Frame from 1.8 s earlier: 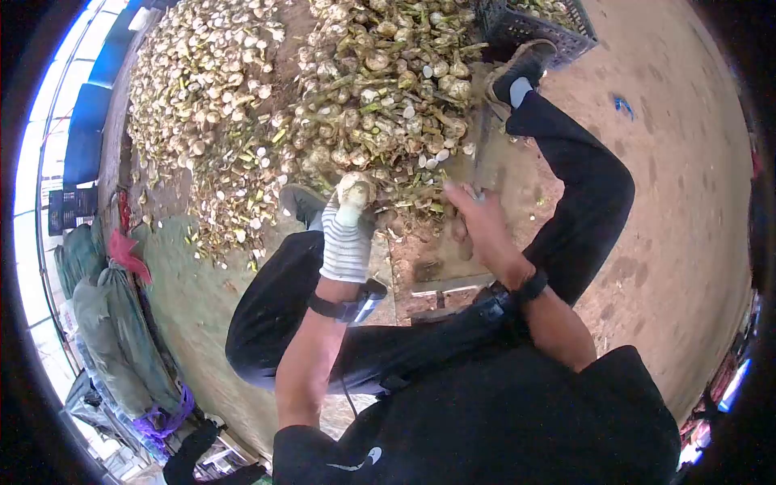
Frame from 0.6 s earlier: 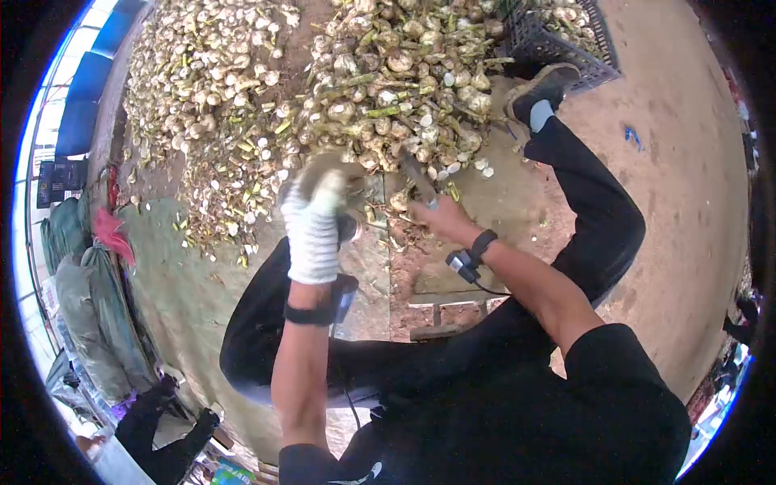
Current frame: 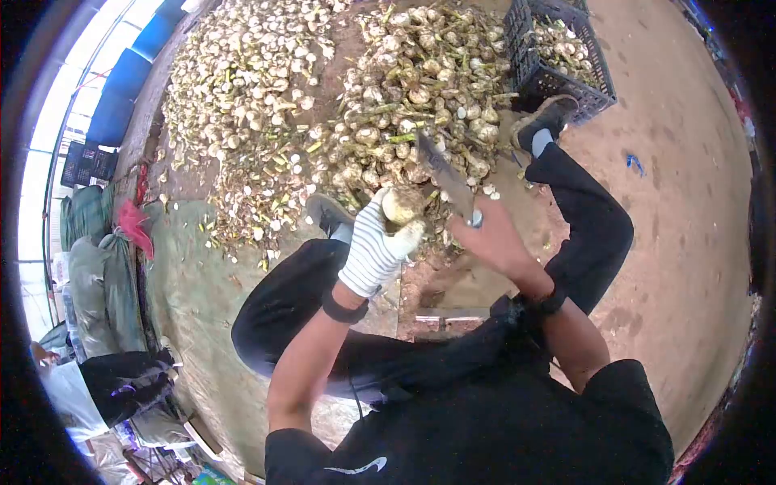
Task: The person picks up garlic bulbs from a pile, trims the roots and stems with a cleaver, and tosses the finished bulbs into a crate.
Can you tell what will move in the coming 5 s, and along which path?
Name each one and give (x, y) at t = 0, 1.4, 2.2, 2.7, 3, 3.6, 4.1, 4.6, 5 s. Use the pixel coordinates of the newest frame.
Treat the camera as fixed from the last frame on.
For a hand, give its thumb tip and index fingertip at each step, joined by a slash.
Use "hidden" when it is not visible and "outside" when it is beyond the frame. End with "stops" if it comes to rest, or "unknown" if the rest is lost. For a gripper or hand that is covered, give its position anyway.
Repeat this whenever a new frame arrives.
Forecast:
steel cleaver: (445, 176) (491, 175) (421, 138) (453, 173) (457, 160) (464, 195) (422, 255) (472, 212) (452, 184)
garlic bulb: (403, 204) (381, 200) hidden hidden hidden hidden hidden hidden hidden
garlic bulb: hidden hidden hidden (431, 205) (437, 207) (423, 211) (434, 226) (410, 223) (380, 184)
left hand: (421, 223)/(410, 194) (389, 195)/(393, 192) (298, 145)/(324, 138) (395, 177)/(384, 162) (449, 222)/(428, 176) (439, 226)/(426, 197) (440, 256)/(426, 208) (443, 249)/(431, 222) (363, 185)/(391, 173)
right hand: (453, 222)/(457, 217) (462, 212)/(462, 222) (429, 157)/(442, 152) (436, 191)/(434, 202) (443, 179)/(427, 190) (468, 239)/(472, 245) (458, 274)/(473, 264) (482, 241)/(491, 245) (419, 232)/(424, 242)

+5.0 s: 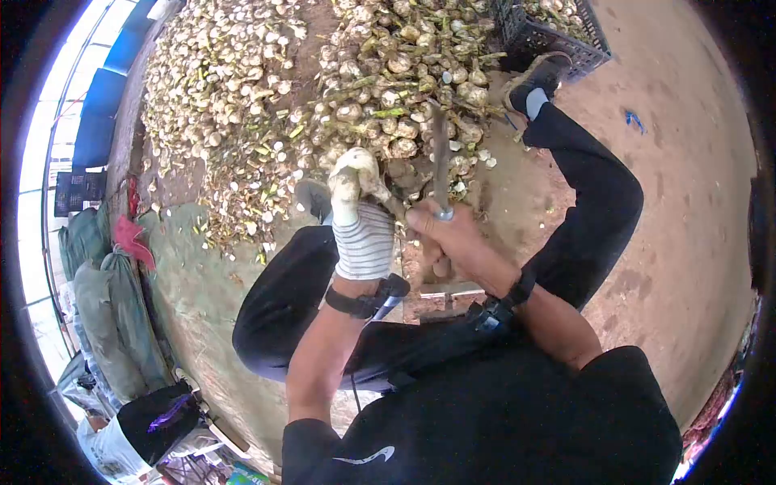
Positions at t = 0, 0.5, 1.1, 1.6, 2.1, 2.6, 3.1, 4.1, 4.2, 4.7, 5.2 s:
steel cleaver: (441, 158) (431, 178) (391, 186) (414, 122) (398, 212) (383, 221) (460, 187) (443, 191) (458, 159) (470, 150) (442, 151)
garlic bulb: (358, 170) (372, 177) hidden hidden hidden hidden hidden hidden hidden hidden hidden
garlic bulb: hidden hidden hidden (391, 152) (380, 185) (389, 196) (374, 196) (272, 157) (148, 115) hidden hidden
left hand: (338, 174)/(369, 155) (370, 170)/(387, 169) (268, 152)/(295, 141) (406, 165)/(400, 152) (407, 223)/(395, 195) (404, 225)/(398, 198) (395, 205)/(394, 190) (261, 166)/(283, 140) (171, 170)/(194, 130) (347, 153)/(358, 147) (413, 189)/(403, 158)
right hand: (409, 216)/(416, 225) (422, 221)/(428, 233) (422, 193)/(422, 188) (406, 176)/(413, 176) (432, 238)/(445, 226) (422, 246)/(434, 236) (457, 223)/(465, 227) (436, 231)/(448, 246) (448, 193)/(458, 206) (451, 167)/(455, 170) (418, 206)/(428, 196)

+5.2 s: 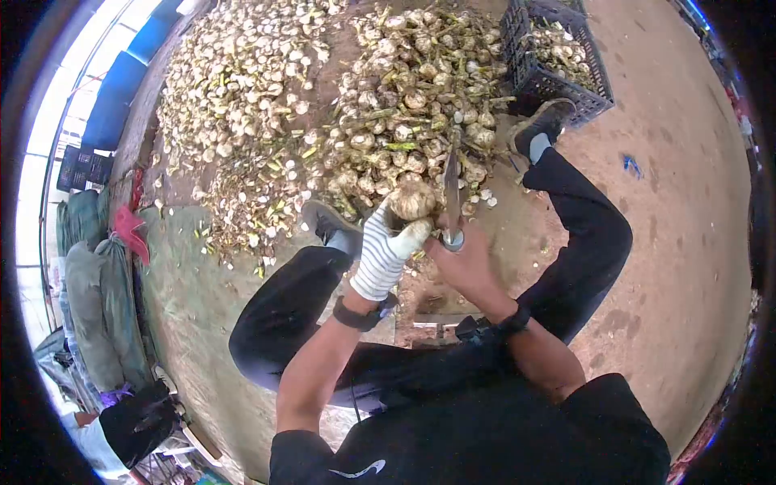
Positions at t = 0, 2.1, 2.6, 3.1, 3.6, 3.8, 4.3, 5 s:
steel cleaver: (452, 188) (451, 206) (387, 177) (442, 150) (414, 236) (406, 238) (470, 211) (423, 238)
garlic bulb: (412, 200) (204, 91) hidden hidden hidden hidden hidden hidden
garlic bulb: hidden hidden hidden (406, 200) (414, 213) (413, 217) (395, 208) (414, 209)
left hand: (424, 219)/(417, 190) (174, 140)/(210, 110) (276, 154)/(301, 145) (425, 215)/(409, 185) (426, 251)/(418, 224) (420, 253)/(414, 228) (387, 211)/(396, 191) (428, 238)/(411, 212)
right hand: (426, 236)/(435, 227) (438, 240)/(446, 250) (416, 191)/(416, 182) (426, 187)/(422, 206) (447, 267)/(454, 258) (440, 267)/(448, 260) (453, 244)/(460, 257) (448, 268)/(459, 261)

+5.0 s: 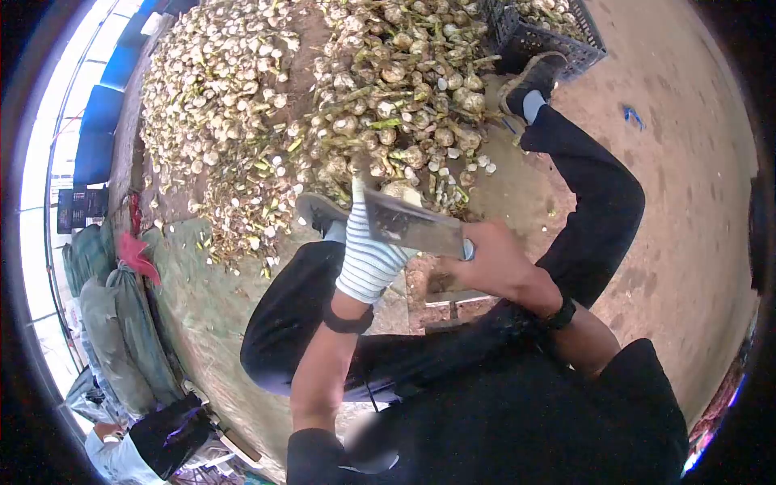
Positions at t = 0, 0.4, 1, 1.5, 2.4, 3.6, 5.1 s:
steel cleaver: (415, 226) (418, 229) (459, 175) (407, 242) (490, 132) (419, 179) (431, 215)
garlic bulb: (400, 195) (400, 197) (368, 189) (326, 204) (412, 225) hidden hidden
garlic bulb: hidden hidden hidden hidden hidden (412, 201) (389, 230)
left hand: (420, 224)/(398, 198) (390, 207)/(395, 209) (341, 192)/(375, 172) (290, 193)/(319, 170) (428, 226)/(428, 201) (311, 170)/(312, 165) (406, 249)/(393, 213)
right hand: (445, 256)/(457, 245) (451, 260)/(464, 250) (454, 226)/(463, 242) (418, 272)/(431, 286) (458, 185)/(460, 182) (421, 215)/(427, 215) (460, 256)/(460, 252)

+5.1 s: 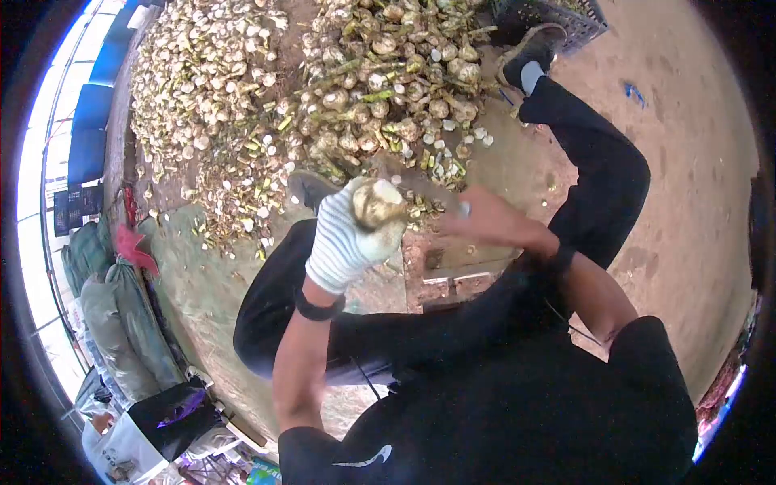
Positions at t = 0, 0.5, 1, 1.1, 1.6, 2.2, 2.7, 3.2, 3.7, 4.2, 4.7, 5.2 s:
steel cleaver: (424, 188) (439, 131) (413, 165) (402, 210) (381, 146) (417, 104) (391, 210) (441, 168) (478, 112) (401, 202) (422, 164) (450, 87)
garlic bulb: (378, 204) (330, 179) (341, 180) (308, 162) hidden hidden hidden hidden hidden hidden hidden hidden
garlic bulb: hidden hidden hidden hidden hidden (382, 166) (391, 179) (371, 186) (344, 179) (346, 182) (325, 188) hidden
left hand: (397, 224)/(383, 185) (320, 188)/(345, 156) (344, 170)/(351, 161) (282, 150)/(297, 142) (213, 152)/(246, 128) (414, 194)/(381, 142) (407, 222)/(385, 174) (389, 196)/(376, 160) (342, 182)/(352, 159) (317, 168)/(339, 157) (291, 168)/(319, 149) (85, 166)/(96, 133)
right hand: (456, 231)/(456, 226) (403, 197)/(410, 199) (407, 221)/(418, 239) (408, 239)/(421, 252) (415, 141)/(410, 133) (401, 147)/(395, 175) (428, 235)/(445, 221) (460, 217)/(473, 218) (442, 153)/(446, 166) (407, 244)/(418, 253) (409, 219)/(419, 239) (443, 122)/(458, 137)

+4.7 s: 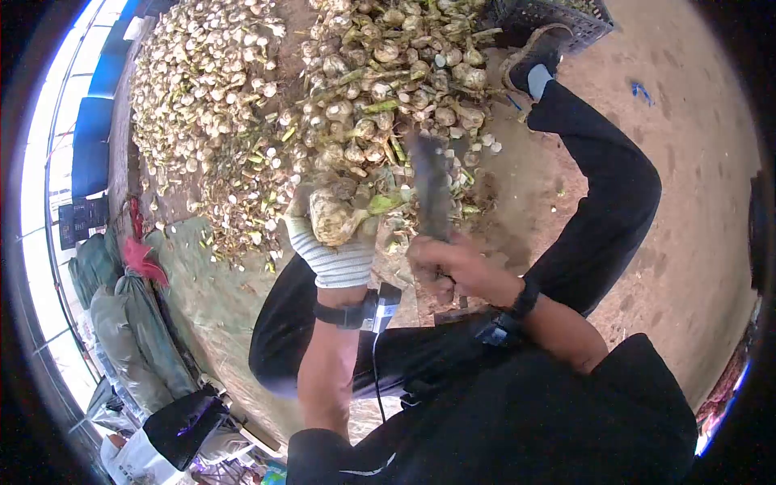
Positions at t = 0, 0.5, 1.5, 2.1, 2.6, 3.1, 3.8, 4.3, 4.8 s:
steel cleaver: (432, 188) (456, 95) (438, 202) (393, 257) (467, 185) (468, 134) (461, 179) (503, 147) (474, 144)
garlic bulb: hidden hidden (352, 201) (399, 216) (394, 217) (338, 212) (105, 145) hidden hidden
bunch of untrimmed garlic bulbs: hidden hidden hidden hidden hidden hidden (339, 137) (339, 137) (364, 140)
left hand: (297, 196)/(325, 176) (84, 208)/(92, 171) (380, 232)/(366, 184) (415, 265)/(398, 214) (412, 238)/(404, 198) (306, 216)/(348, 185) (108, 183)/(139, 132) (287, 139)/(279, 145) (336, 145)/(328, 152)
right hand: (420, 245)/(430, 265) (451, 133)/(466, 148) (422, 260)/(423, 244) (443, 281)/(453, 262) (448, 229)/(459, 230) (420, 204)/(427, 212) (445, 218)/(453, 236) (479, 185)/(483, 193) (455, 182)/(461, 192)

